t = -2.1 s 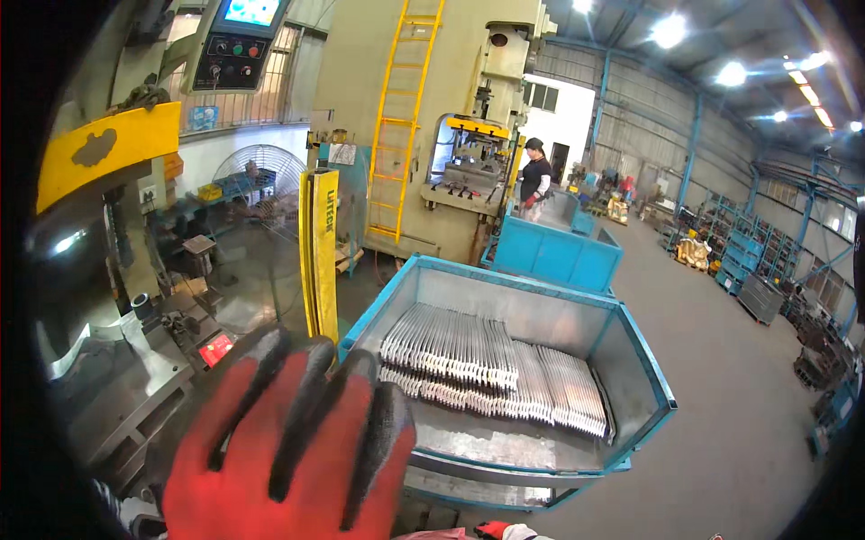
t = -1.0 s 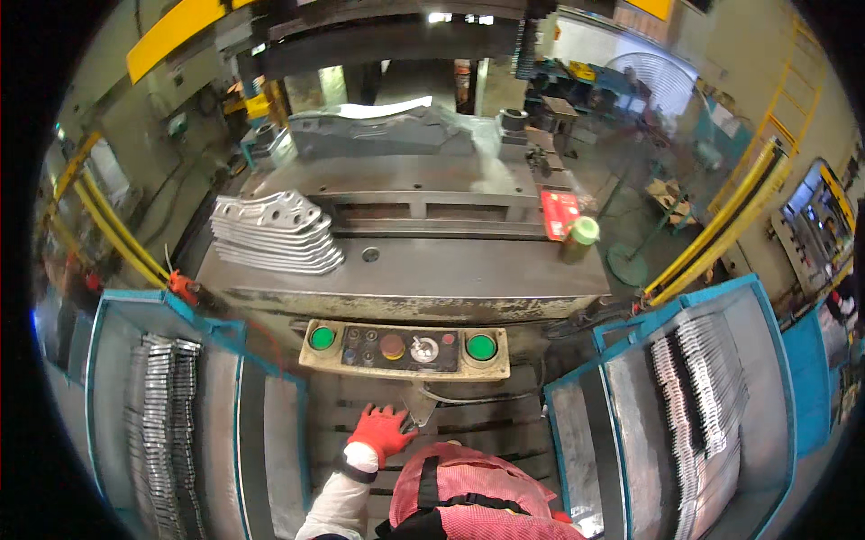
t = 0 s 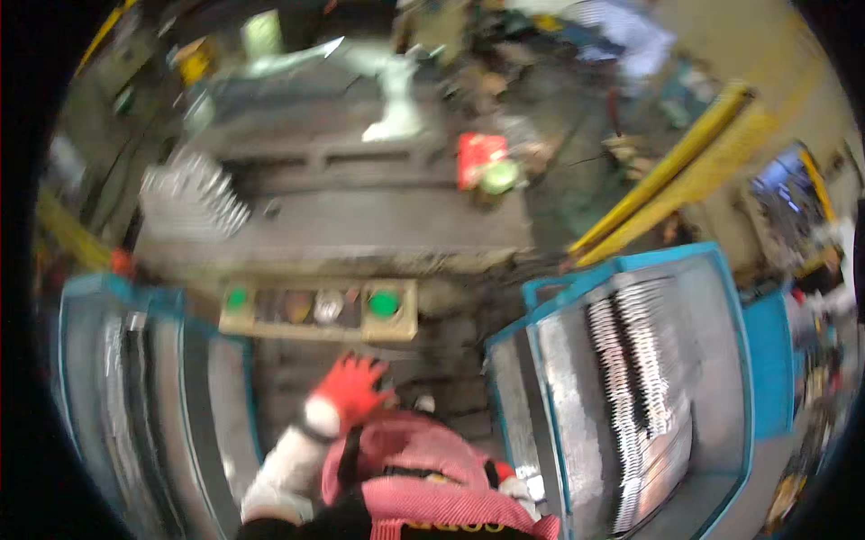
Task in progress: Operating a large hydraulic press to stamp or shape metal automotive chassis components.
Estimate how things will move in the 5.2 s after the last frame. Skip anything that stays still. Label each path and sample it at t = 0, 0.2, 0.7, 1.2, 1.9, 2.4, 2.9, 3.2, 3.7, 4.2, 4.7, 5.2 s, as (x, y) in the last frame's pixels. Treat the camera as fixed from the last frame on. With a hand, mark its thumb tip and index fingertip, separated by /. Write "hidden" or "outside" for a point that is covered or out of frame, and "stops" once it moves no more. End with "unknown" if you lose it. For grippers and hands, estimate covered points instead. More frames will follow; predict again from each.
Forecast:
small bunch of stamped metal brackets: (184, 177) (184, 177) (184, 177) (184, 177) (184, 177) (186, 187) (176, 219) (180, 209) (179, 210) (193, 218) (179, 200) (181, 202)
stack of stamped metal brackets: (193, 211) (193, 211) (193, 211) (193, 211) (193, 211) (184, 218) (175, 239) (181, 234) (178, 233) (190, 241) (177, 225) (176, 227)
left hand: (392, 397)/(388, 366) (344, 403)/(328, 376) (292, 493)/(285, 467) (221, 459)/(210, 449) (174, 352)/(174, 337) (210, 212)/(204, 224) (198, 265)/(194, 252) (181, 240)/(180, 264) (180, 237)/(179, 258) (227, 268)/(199, 271) (198, 233)/(191, 250) (194, 228)/(192, 230)
right hand: (497, 457)/(494, 463) (497, 438)/(493, 431) (445, 366)/(449, 360) (297, 342)/(304, 327) (269, 171)/(264, 167) (249, 185)/(242, 183) (220, 247)/(216, 247) (223, 228)/(217, 243) (226, 245)/(222, 255) (244, 256)/(250, 253) (206, 187)/(205, 188) (219, 194)/(211, 188)

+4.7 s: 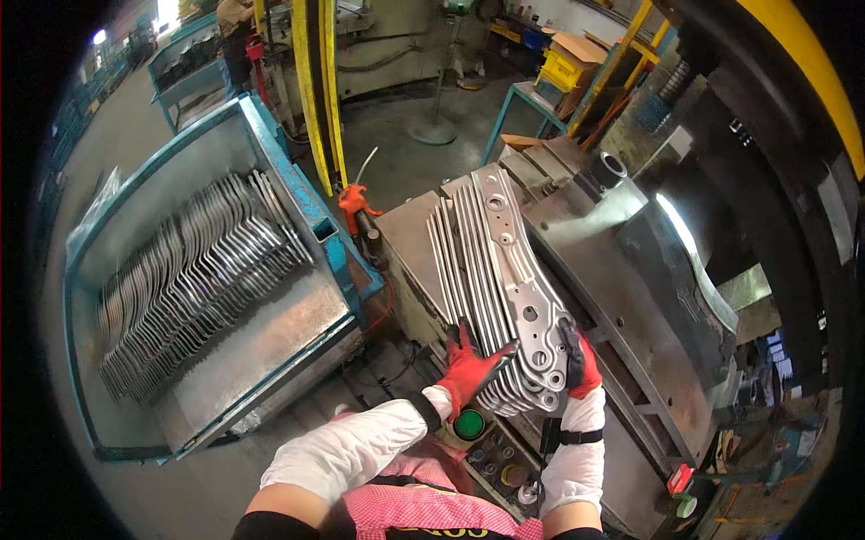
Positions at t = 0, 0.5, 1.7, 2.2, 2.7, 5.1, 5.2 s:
small bunch of stamped metal brackets: (522, 288) (516, 284) (510, 298) (513, 303) (516, 283) (275, 218) (275, 218)
left hand: (509, 349)/(465, 321) (508, 336)/(492, 314) (504, 356)/(508, 324) (495, 328)/(510, 315) (498, 338)/(515, 314) (224, 336)/(231, 323) (230, 331)/(237, 317)
right hand: (568, 329)/(558, 315) (560, 332)/(555, 310) (533, 325)/(525, 308) (536, 326)/(534, 287) (559, 392)/(569, 329) (413, 234)/(436, 206) (437, 243)/(462, 216)

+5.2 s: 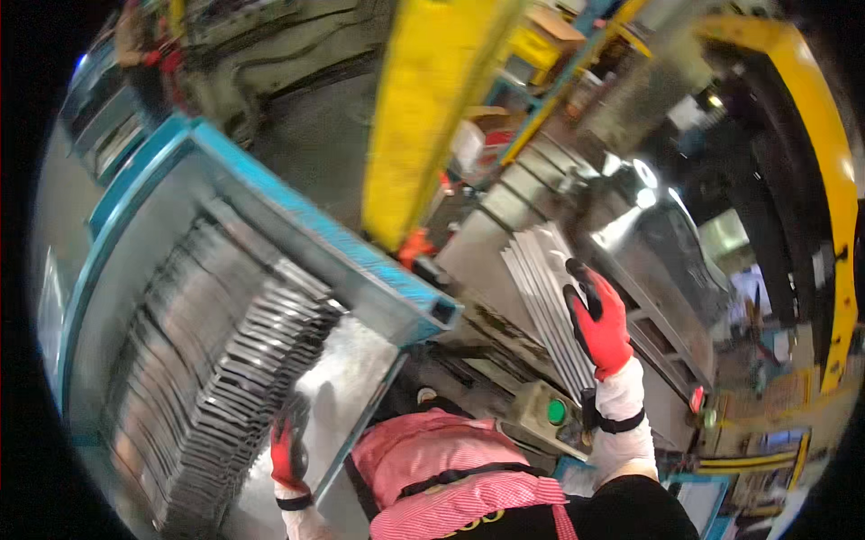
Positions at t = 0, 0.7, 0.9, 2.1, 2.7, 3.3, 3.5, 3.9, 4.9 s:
stack of stamped metal brackets: (547, 304) (565, 321) (563, 319) (528, 380) (531, 377) (330, 421) (227, 465) (176, 475) (127, 469)
left hand: (297, 429)/(297, 410) (554, 378)/(545, 361) (560, 369)/(550, 356) (517, 427)/(477, 391) (525, 442)/(480, 404) (372, 523)/(314, 491) outside/(245, 509) (214, 529)/(206, 511) unknown
right hand: (571, 302)/(584, 271) (603, 334)/(601, 330) (601, 337)/(599, 337) (557, 360)/(533, 357) (579, 352)/(554, 340) (361, 446)/(330, 420) (215, 484)/(203, 470) (145, 477)/(148, 469) (129, 461)/(133, 464)

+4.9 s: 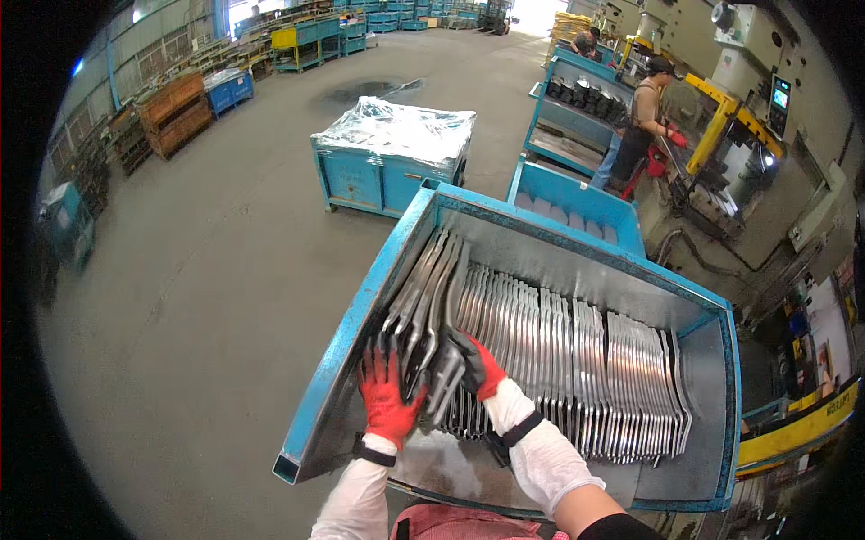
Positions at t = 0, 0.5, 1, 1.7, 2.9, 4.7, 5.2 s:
stack of stamped metal brackets: (426, 324) (410, 333) (409, 332) (428, 327) (424, 312) hidden hidden
left hand: (417, 385)/(390, 346) (393, 405)/(394, 394) (385, 411)/(380, 395) (368, 425)/(373, 402) (428, 387)/(423, 358) outside outside
right hand: (453, 335)/(440, 335) (430, 326)/(433, 319) (432, 337)/(445, 314) (399, 342)/(434, 310) (508, 396)/(502, 378) outside outside

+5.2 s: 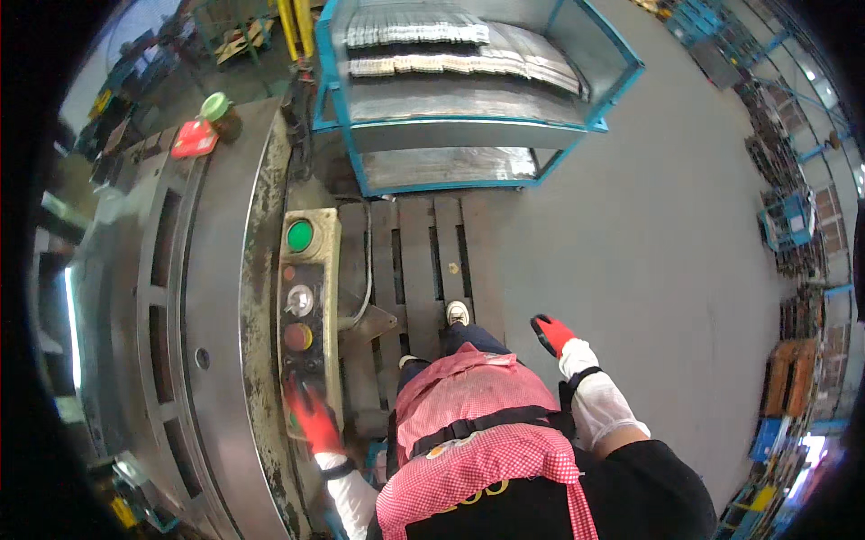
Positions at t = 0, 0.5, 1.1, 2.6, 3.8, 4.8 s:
stack of stamped metal brackets: (470, 24) (470, 24) (470, 24) (470, 24) (462, 19) (489, 86)
left hand: (310, 388)/(292, 375) (325, 302)/(307, 289) (390, 170)/(374, 153) (459, 59)/(446, 58) (474, 39)/(456, 47) (501, 101)/(491, 103)
right hand: (535, 326)/(535, 321) (552, 312)/(553, 310) (560, 228)/(557, 231) (507, 76)/(500, 74) (478, 35)/(471, 37) (513, 102)/(507, 102)

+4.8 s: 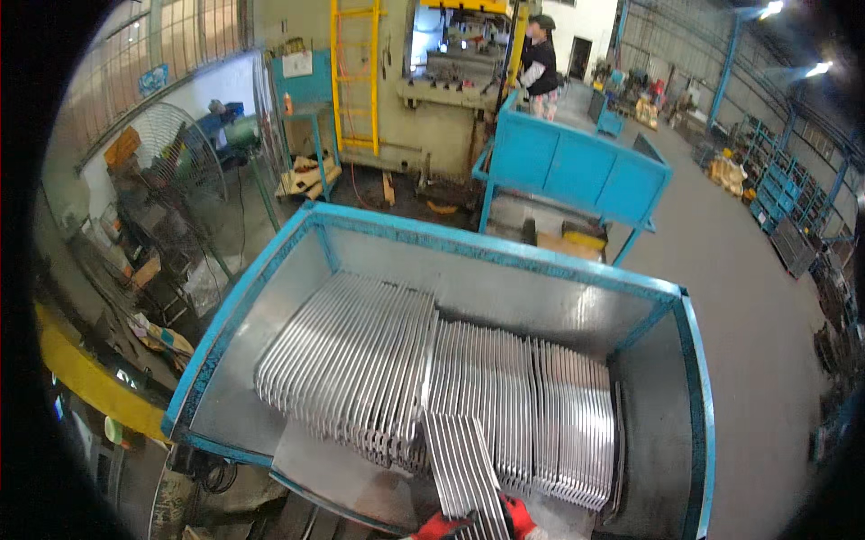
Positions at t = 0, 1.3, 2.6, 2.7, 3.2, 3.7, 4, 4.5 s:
stack of stamped metal brackets: (466, 486) outside hidden hidden hidden hidden hidden hidden
right hand: (497, 504)/(495, 495) outside/(189, 535) unknown

